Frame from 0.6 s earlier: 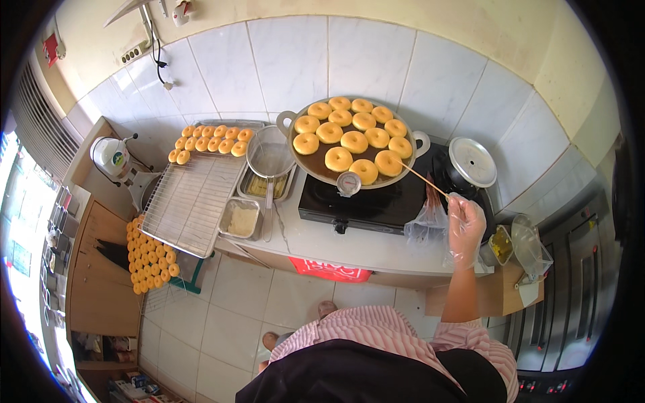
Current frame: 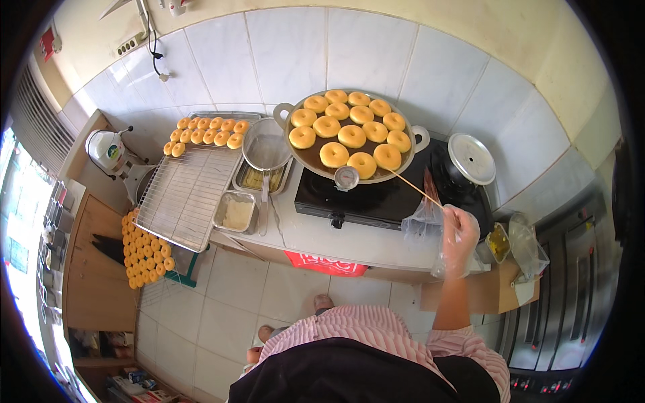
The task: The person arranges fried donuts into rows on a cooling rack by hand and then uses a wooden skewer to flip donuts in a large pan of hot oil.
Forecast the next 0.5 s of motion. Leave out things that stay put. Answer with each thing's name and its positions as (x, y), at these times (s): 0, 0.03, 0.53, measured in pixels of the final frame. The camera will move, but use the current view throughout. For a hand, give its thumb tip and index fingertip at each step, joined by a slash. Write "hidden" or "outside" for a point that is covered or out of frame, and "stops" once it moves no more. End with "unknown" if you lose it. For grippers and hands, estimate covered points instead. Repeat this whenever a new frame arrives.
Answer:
right hand: (446, 212)/(447, 213) (443, 215)/(444, 216) (349, 248)/(351, 245)

